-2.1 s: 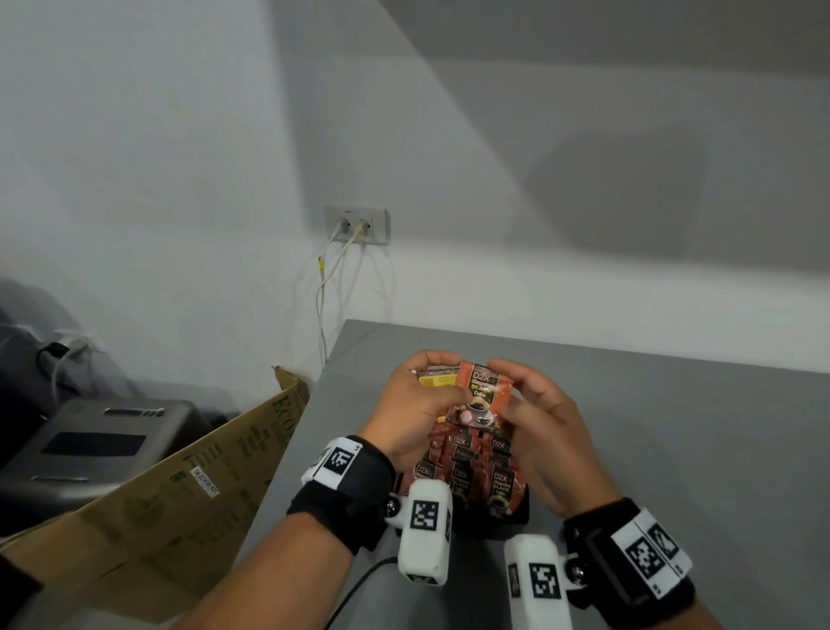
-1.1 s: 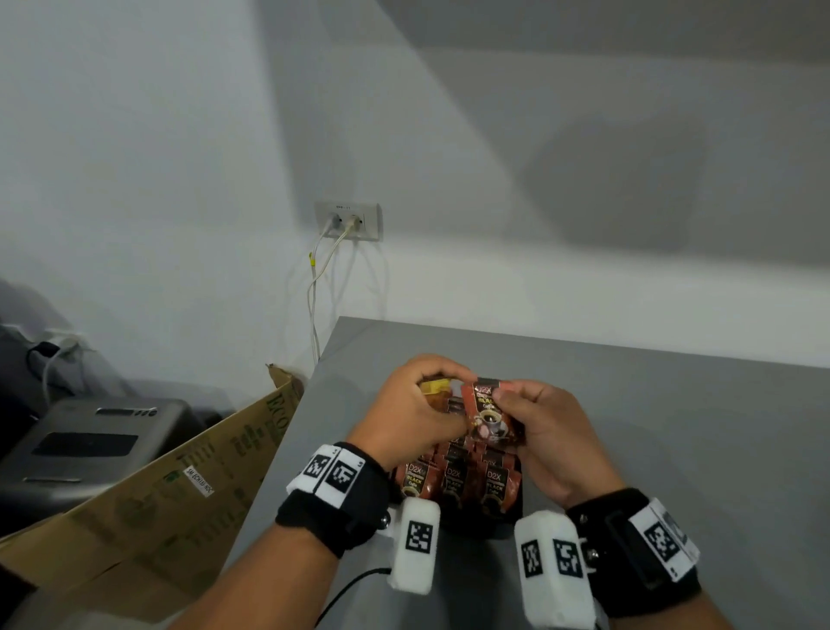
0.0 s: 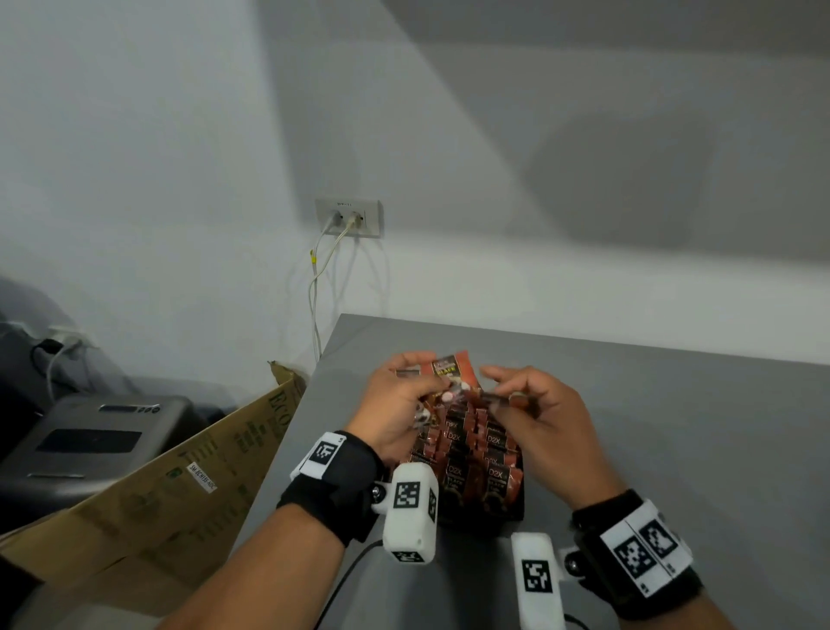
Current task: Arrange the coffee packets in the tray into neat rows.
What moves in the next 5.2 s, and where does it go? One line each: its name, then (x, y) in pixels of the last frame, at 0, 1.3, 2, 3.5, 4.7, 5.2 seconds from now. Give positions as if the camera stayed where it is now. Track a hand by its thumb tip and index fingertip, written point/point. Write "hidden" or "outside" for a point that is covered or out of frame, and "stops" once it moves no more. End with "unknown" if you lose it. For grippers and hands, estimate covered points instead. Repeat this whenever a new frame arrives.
bunch of red coffee packets: (441, 381) (447, 402) (477, 400) (461, 410) (433, 443) (422, 431)
left hand: (449, 388)/(440, 361) (447, 395)/(443, 385) (455, 404)/(467, 388) (469, 410)/(486, 397) (444, 453)/(444, 406) (434, 439)/(441, 407)
right hand: (497, 407)/(493, 402) (487, 396)/(486, 379) (494, 414)/(486, 387) (453, 450)/(439, 365) (500, 493)/(491, 482) (489, 438)/(479, 431)

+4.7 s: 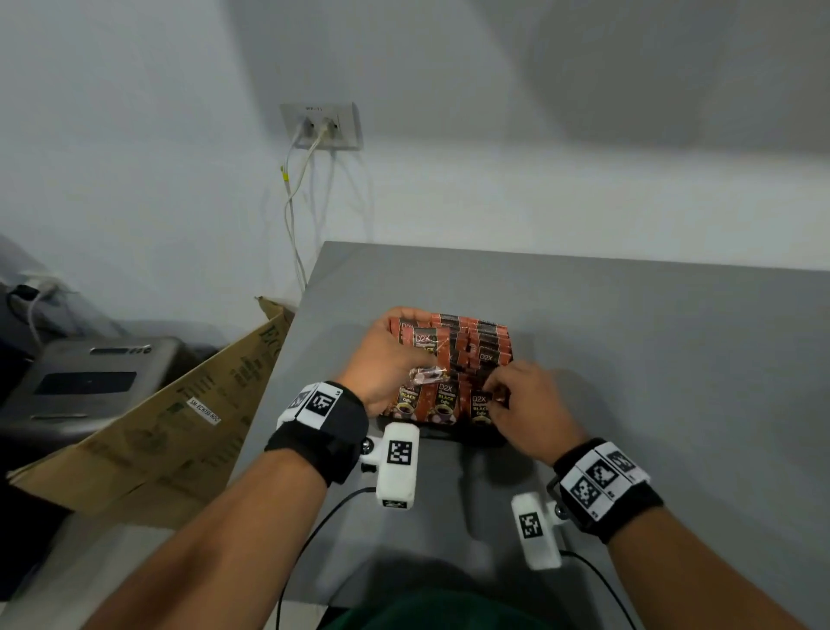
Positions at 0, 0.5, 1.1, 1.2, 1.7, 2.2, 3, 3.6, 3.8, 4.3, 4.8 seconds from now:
bunch of red coffee packets: (423, 361) (410, 350) (404, 350) (409, 353) (402, 352) (408, 365) (351, 333) (376, 348) (401, 346) hidden hidden
red coffee packet: hidden (457, 364) (444, 399) (444, 397) hidden hidden hidden hidden hidden hidden hidden
red coffee packet: hidden hidden hidden hidden (468, 366) (480, 401) hidden hidden hidden hidden hidden
left hand: (434, 370)/(433, 325) (423, 357)/(429, 325) (418, 370)/(416, 334) (424, 373)/(419, 334) (416, 358)/(427, 331) (423, 378)/(429, 336) (361, 332)/(370, 310) (377, 357)/(381, 328) (414, 360)/(409, 326) (371, 347)/(378, 332) (382, 357)/(391, 347)
right hand: (491, 405)/(482, 396) (480, 353)/(470, 346) (457, 391)/(450, 388) (458, 390)/(453, 383) (488, 352)/(478, 346) (491, 397)/(477, 391) (432, 368)/(421, 370) (422, 358)/(414, 347) (422, 332)/(415, 321) (424, 385)/(410, 380) (442, 392)/(431, 385)

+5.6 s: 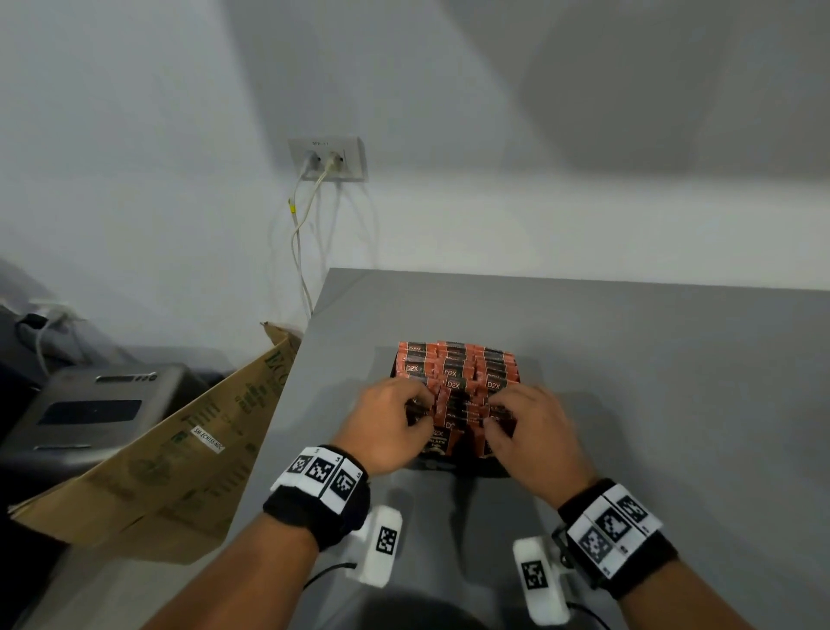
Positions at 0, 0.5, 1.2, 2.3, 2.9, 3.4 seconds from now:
left hand: (426, 411)/(435, 402) (446, 399)/(434, 354) (385, 408)/(400, 384) (405, 413)/(423, 401) (412, 406)/(428, 384) (392, 396)/(410, 385)
right hand: (486, 417)/(485, 398) (468, 398)/(486, 357) (524, 411)/(516, 403) (508, 419)/(495, 418) (498, 416)/(489, 406) (537, 407)/(529, 408)

